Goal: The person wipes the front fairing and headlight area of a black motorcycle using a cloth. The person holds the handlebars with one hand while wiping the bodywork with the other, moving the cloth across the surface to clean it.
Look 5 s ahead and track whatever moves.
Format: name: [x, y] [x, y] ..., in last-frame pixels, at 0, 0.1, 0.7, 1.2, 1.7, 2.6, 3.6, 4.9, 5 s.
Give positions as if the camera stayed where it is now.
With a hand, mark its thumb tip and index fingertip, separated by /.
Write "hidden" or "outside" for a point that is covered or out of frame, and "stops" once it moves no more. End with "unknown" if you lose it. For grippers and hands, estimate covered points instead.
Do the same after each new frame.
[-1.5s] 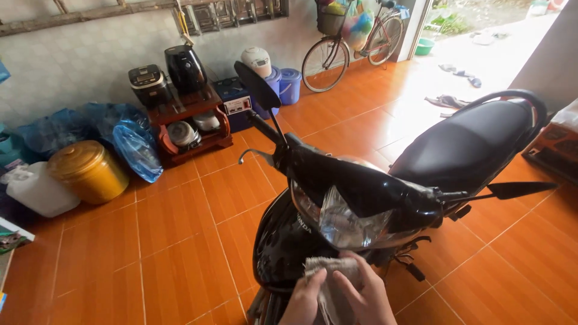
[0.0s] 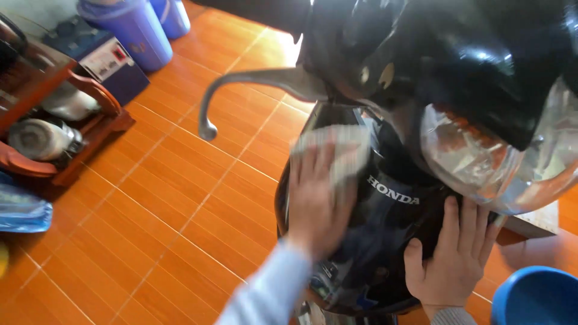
light gray cloth: [334, 155] [325, 225] [330, 197] [307, 229] [324, 233] [315, 257] [334, 251] [348, 260] [347, 270]
left hand: [353, 190]/[349, 156] [349, 240]/[350, 208] [351, 215]/[358, 182] [324, 252]/[338, 221] [342, 263]/[358, 226] [333, 257]/[338, 241] [350, 268]/[366, 238] [381, 283]/[381, 256] [378, 291]/[386, 280]
right hand: [417, 241]/[451, 201] [416, 237]/[452, 199] [412, 246]/[456, 217] [412, 263]/[458, 231] [427, 261]/[473, 239] [431, 264]/[476, 241] [429, 262]/[474, 240] [428, 266]/[472, 239] [431, 268]/[473, 240]

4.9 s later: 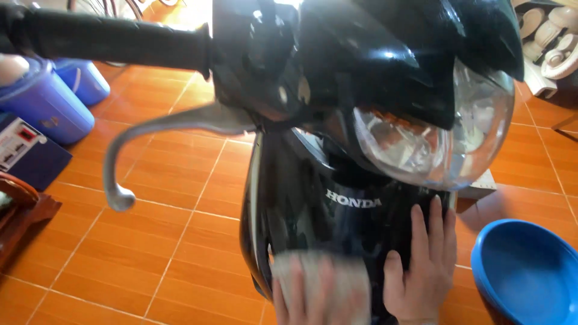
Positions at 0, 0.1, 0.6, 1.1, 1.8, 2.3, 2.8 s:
light gray cloth: [322, 287] [325, 298] [328, 280] [278, 216] [323, 265] outside [371, 273]
left hand: [362, 292]/[351, 266] [363, 303]/[366, 288] [334, 283]/[342, 253] [303, 224]/[295, 198] [361, 296]/[357, 255] outside/[424, 292] [271, 223]/[253, 190]
right hand: [394, 251]/[416, 207] [397, 252]/[417, 208] [396, 255]/[411, 207] [396, 255]/[413, 208] [398, 260]/[416, 214] [453, 314]/[412, 309] [336, 304]/[347, 238]

